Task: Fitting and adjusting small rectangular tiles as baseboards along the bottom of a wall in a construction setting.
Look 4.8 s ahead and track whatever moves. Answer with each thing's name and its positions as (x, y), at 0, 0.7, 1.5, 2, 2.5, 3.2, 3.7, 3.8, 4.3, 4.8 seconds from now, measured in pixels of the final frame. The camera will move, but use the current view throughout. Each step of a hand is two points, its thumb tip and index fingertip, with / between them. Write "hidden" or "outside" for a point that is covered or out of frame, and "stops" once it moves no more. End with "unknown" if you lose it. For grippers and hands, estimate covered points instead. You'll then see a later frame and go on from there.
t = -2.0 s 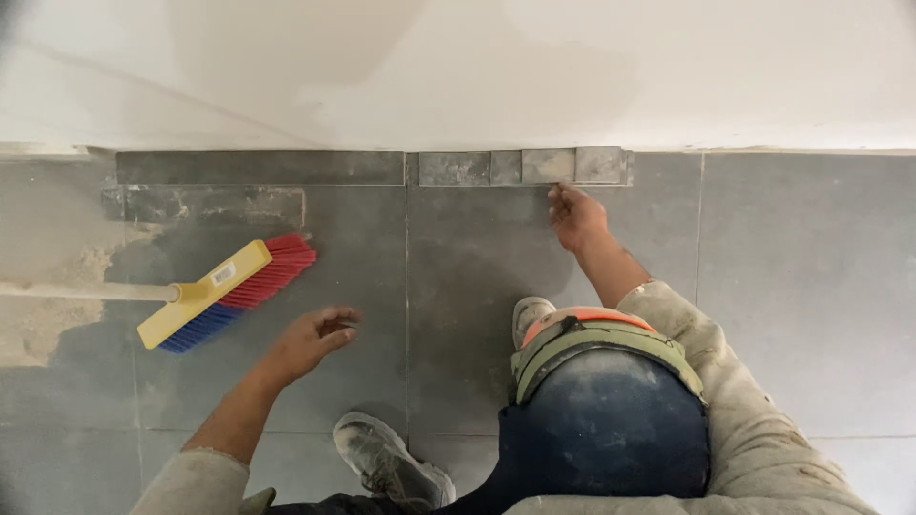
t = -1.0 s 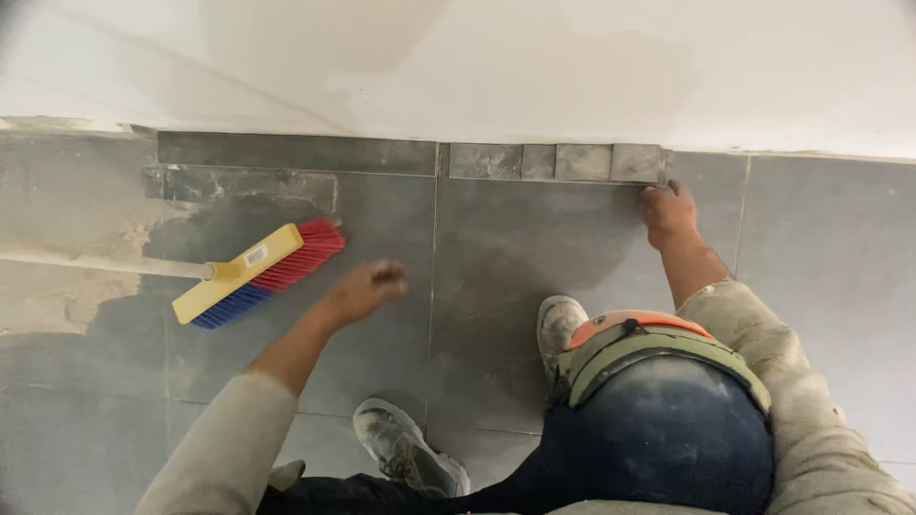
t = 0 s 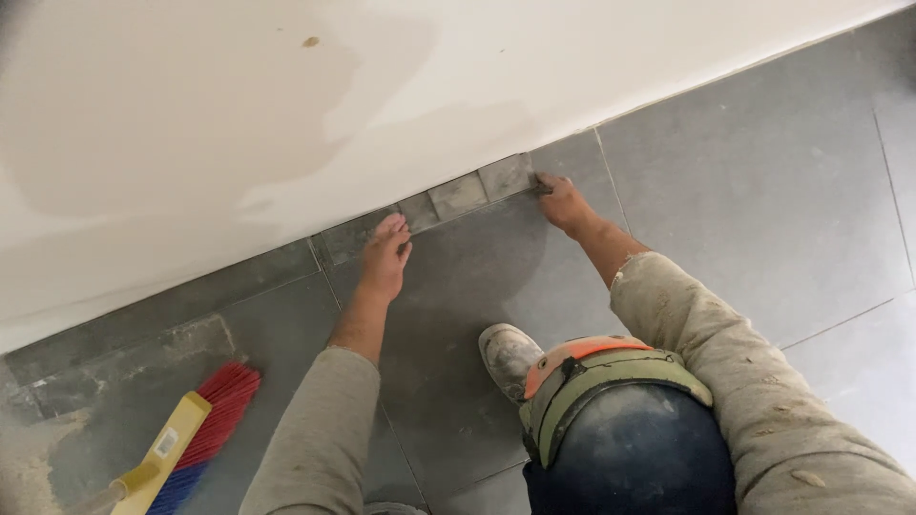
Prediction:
small square gray tile piece: (504, 177) (504, 177) (504, 177) (514, 175) (562, 174) (513, 175) (517, 170) (514, 171) stops
dusty rectangular gray tile piece: (465, 195) (465, 195) (465, 195) (465, 195) (465, 195) (465, 195) (432, 219) (423, 223) (388, 249) (374, 250)
left hand: (400, 231)/(396, 214) (430, 224)/(425, 208) (445, 224)/(440, 204) (450, 227)/(444, 204) (438, 223)/(426, 205) (435, 213)/(431, 201) (396, 230)/(400, 225) (386, 235)/(390, 231) (351, 260)/(355, 253) (339, 263)/(346, 256)
right hand: (545, 200)/(536, 176) (531, 188)/(540, 165) (532, 183)/(539, 173) (515, 191)/(537, 155) (539, 192)/(585, 169) (499, 197)/(541, 158) (498, 188)/(543, 154) (496, 191)/(542, 157) (496, 203)/(545, 174) (497, 202)/(542, 177)

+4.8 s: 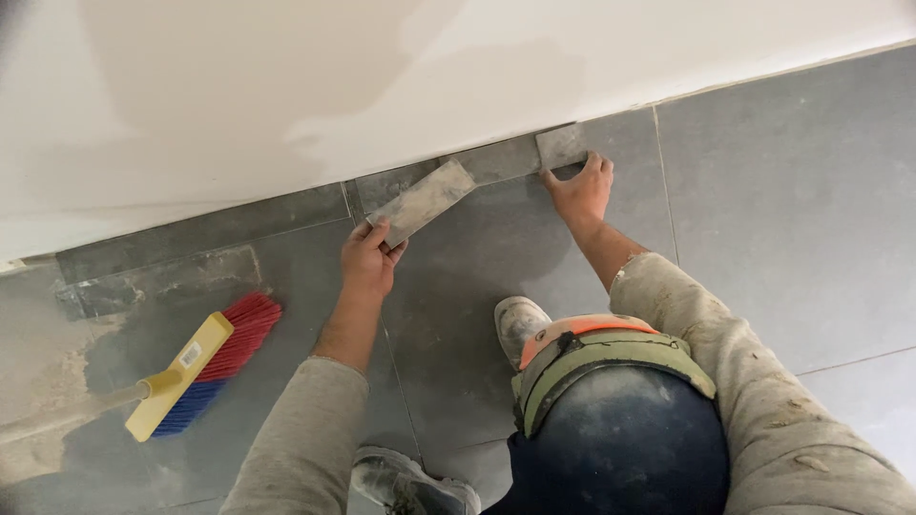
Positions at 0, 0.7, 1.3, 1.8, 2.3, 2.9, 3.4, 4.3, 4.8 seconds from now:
dusty rectangular gray tile piece: (421, 203) (422, 206) (416, 209) (414, 217) (408, 217) stops
left hand: (381, 218)/(387, 213) (386, 223)/(388, 218) (382, 229)/(387, 223) stops
right hand: (543, 174)/(593, 153) (540, 173)/(592, 154) (544, 156)/(589, 135) (550, 162)/(591, 122) (570, 178)/(578, 127) (570, 174)/(573, 127) (576, 171)/(576, 123) (585, 159)/(573, 120) (569, 178)/(574, 124)

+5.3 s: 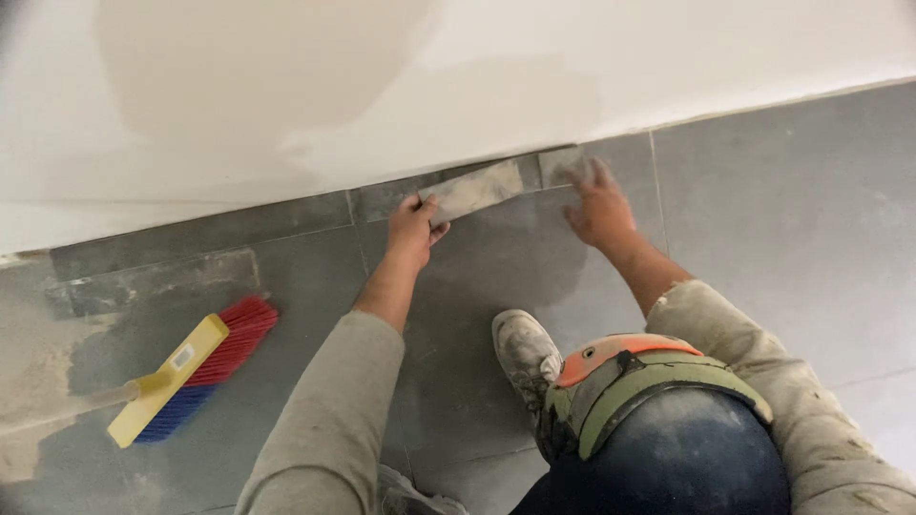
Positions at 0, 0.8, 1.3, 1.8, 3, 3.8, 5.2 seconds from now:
small square gray tile piece: (563, 166) (557, 160) (557, 158) (561, 162) (496, 203) (573, 159) hidden
dusty rectangular gray tile piece: (471, 190) (486, 177) (486, 175) (498, 179) (457, 215) (424, 217) (395, 239)
left hand: (429, 196)/(433, 195) (449, 178)/(452, 177) (443, 185)/(444, 175) (449, 190)/(447, 178) (415, 230)/(415, 214) (371, 241)/(371, 224) (325, 267)/(322, 247)
right hand: (564, 201)/(568, 160) (561, 209)/(558, 165) (561, 206)/(559, 164) (563, 195)/(565, 154) (513, 230)/(510, 174) (569, 186)/(589, 140) (452, 243)/(451, 222)

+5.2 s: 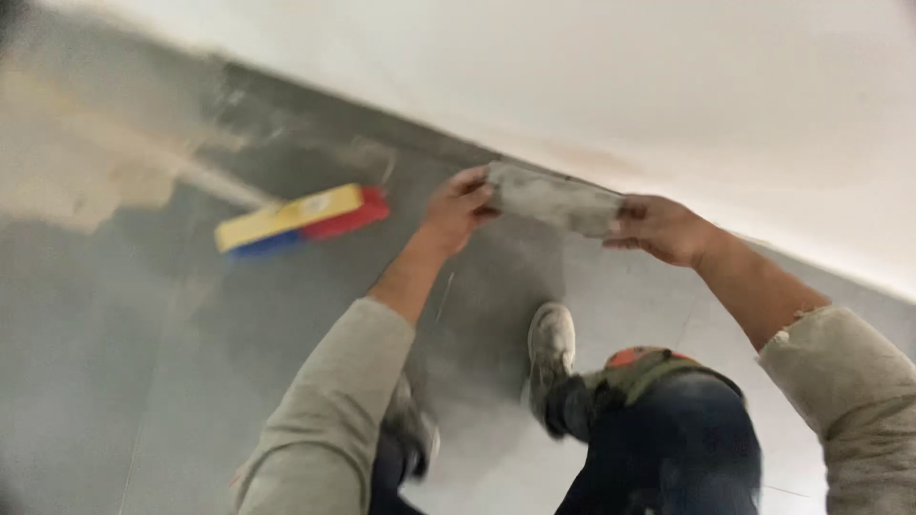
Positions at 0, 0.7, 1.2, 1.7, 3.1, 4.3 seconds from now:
dusty rectangular gray tile piece: (554, 200) (161, 369) outside outside outside outside
left hand: (484, 192)/(487, 175) (96, 429)/(100, 392) outside outside outside outside
right hand: (608, 227)/(600, 212) (232, 359)/(238, 339) outside outside outside outside

